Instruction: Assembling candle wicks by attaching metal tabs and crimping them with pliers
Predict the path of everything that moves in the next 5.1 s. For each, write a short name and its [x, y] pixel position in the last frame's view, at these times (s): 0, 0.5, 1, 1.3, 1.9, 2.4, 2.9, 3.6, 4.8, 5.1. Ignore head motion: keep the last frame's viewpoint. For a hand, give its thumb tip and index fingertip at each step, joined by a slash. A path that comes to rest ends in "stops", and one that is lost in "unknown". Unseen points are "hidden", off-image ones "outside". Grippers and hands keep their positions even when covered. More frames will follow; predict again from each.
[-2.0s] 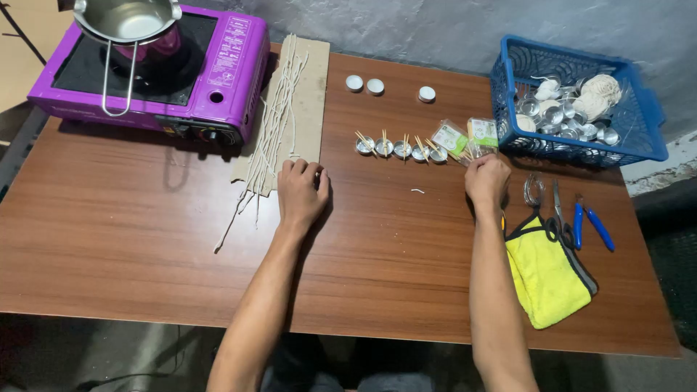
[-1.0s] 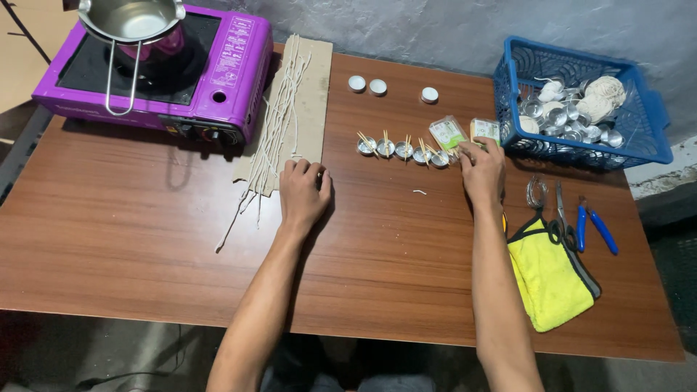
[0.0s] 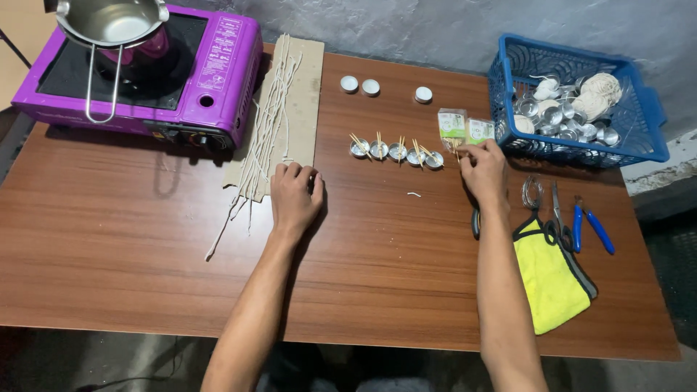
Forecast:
pair of wooden toothpicks: hidden hidden [462, 159] [460, 155] [462, 156] [463, 157] [463, 158] [392, 202] [381, 215] [383, 216]
left hand: [318, 177]/[315, 178] [318, 178]/[315, 179] [318, 178]/[315, 179] [319, 178]/[316, 178] [318, 179]/[315, 180] [319, 178]/[316, 180] [318, 178]/[315, 179] [370, 211]/[372, 201] [373, 217]/[371, 213] [375, 218]/[372, 217]
right hand: [466, 159]/[460, 153] [467, 162]/[460, 155] [462, 161]/[468, 159] [463, 164]/[466, 161] [468, 165]/[470, 164] [471, 163]/[472, 165] [471, 168]/[468, 162] [409, 206]/[399, 201] [395, 215]/[387, 212] [395, 216]/[387, 213]

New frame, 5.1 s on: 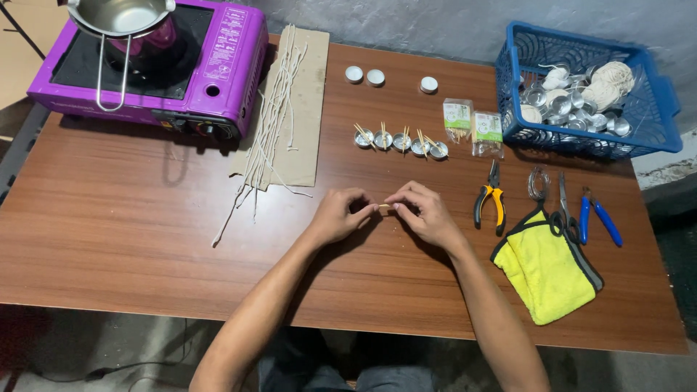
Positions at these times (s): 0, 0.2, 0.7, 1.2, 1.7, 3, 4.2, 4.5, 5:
pair of wooden toothpicks: [384, 206] [385, 201] [388, 201] [387, 201] [387, 200] [388, 189] stops
short white wick piece: [417, 185] [417, 185] [417, 185] hidden hidden [419, 185] [404, 187] [395, 194] hidden
left hand: [377, 208]/[373, 206] [375, 205]/[373, 203] [378, 204]/[380, 203] [379, 206]/[383, 205] [377, 205]/[382, 204] [372, 195]/[373, 192] [371, 195]/[373, 193] stops
right hand: [396, 205]/[388, 202] [393, 203]/[386, 196] [394, 203]/[391, 199] [394, 200]/[391, 193] [395, 196]/[394, 188] [425, 189]/[427, 187] [404, 188]/[404, 187] [395, 195]/[395, 195] [398, 196]/[401, 174]

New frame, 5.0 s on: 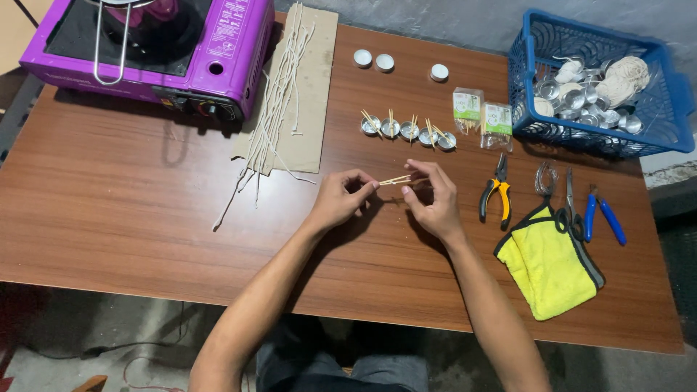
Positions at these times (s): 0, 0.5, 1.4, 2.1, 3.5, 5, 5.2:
pair of wooden toothpicks: [394, 180] [387, 189] [390, 190] [389, 193] [381, 183] [388, 186] [388, 185]
left hand: [376, 187]/[378, 187] [376, 189]/[377, 190] [378, 195]/[385, 186] [373, 203]/[384, 196] [361, 195]/[369, 193] [372, 196]/[377, 194] [372, 196]/[376, 192]
right hand: [404, 186]/[409, 163] [396, 193]/[390, 187] [395, 193]/[392, 189] [392, 195]/[388, 193] [485, 157]/[485, 145] [541, 179]/[543, 170] [526, 179]/[531, 171]

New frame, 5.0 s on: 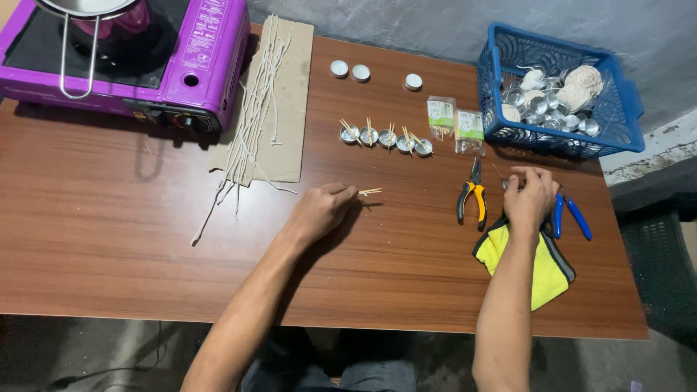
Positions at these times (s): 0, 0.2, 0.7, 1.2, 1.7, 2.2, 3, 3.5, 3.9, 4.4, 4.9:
pair of wooden toothpicks: [369, 192] [369, 191] [371, 191] [371, 190] [371, 190] [374, 192] [380, 200] stops
short white wick piece: [366, 194] [365, 194] [366, 193] [368, 193] [367, 194] [370, 194] [379, 201] stops
coil of thin wire: [510, 183] [508, 182] [522, 183] [539, 184] [518, 175] [495, 196] hidden hidden [436, 204] [440, 209] [440, 212]
left hand: [354, 203]/[358, 201] [353, 202]/[358, 198] [359, 201]/[352, 204] [361, 201]/[353, 204] [360, 202]/[352, 204] [363, 201]/[357, 206] [369, 208]/[373, 208] [370, 207]/[374, 206] [370, 209]/[374, 209] [370, 205]/[378, 205] [367, 208]/[372, 204]
right hand: [513, 180]/[514, 171] [499, 181]/[503, 173] [578, 179]/[576, 181] [566, 184]/[565, 179] [572, 175]/[569, 173] [515, 166]/[508, 161] [395, 201]/[387, 191] [390, 208]/[382, 194] [390, 208]/[385, 196] [389, 205]/[385, 201] [384, 207]/[380, 202]

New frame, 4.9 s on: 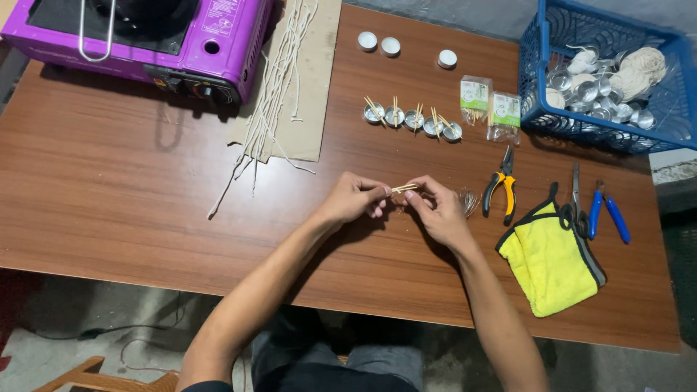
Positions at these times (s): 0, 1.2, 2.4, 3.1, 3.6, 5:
pair of wooden toothpicks: [404, 188] [400, 191] [400, 197] [403, 207] [406, 221] [413, 226]
coil of thin wire: [467, 204] [456, 186] [463, 191] [449, 181] [433, 178] [444, 176]
left hand: [388, 193]/[394, 190] [381, 202]/[388, 196] [391, 197]/[401, 194] [389, 205]/[398, 208] [390, 221]/[394, 227] [398, 228]/[401, 234]
right hand: [407, 194]/[402, 188] [408, 194]/[404, 189] [408, 204]/[400, 194] [406, 208]/[401, 206] [404, 213]/[400, 210] [413, 209]/[409, 208]

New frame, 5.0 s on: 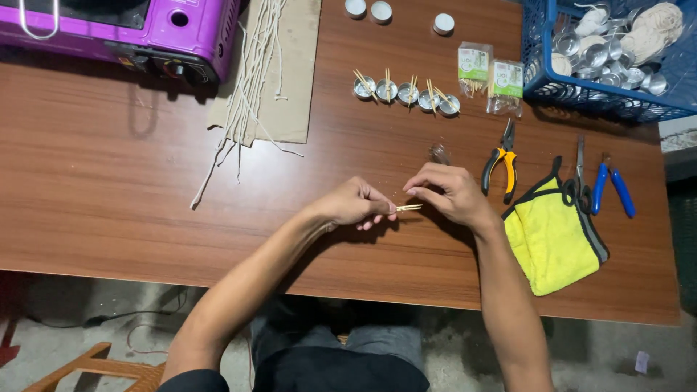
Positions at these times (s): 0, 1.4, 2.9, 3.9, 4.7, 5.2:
pair of wooden toothpicks: [407, 208] [396, 175] [394, 160] [398, 163] stops
coil of thin wire: [439, 155] [458, 154] [449, 193] [449, 193] hidden hidden
blue-handled wire cutters: [610, 186] [610, 186] [610, 186] [632, 173] [424, 198] [426, 199]
left hand: [391, 211]/[395, 216] [380, 180]/[384, 182] [383, 168]/[388, 167] [386, 167]/[394, 174] [385, 172]/[392, 168] [386, 172]/[392, 168]
right hand: [407, 190]/[403, 189] [399, 190]/[397, 187] [459, 162]/[453, 155] [629, 185]/[612, 183] [416, 195]/[434, 203] [416, 194]/[435, 203]

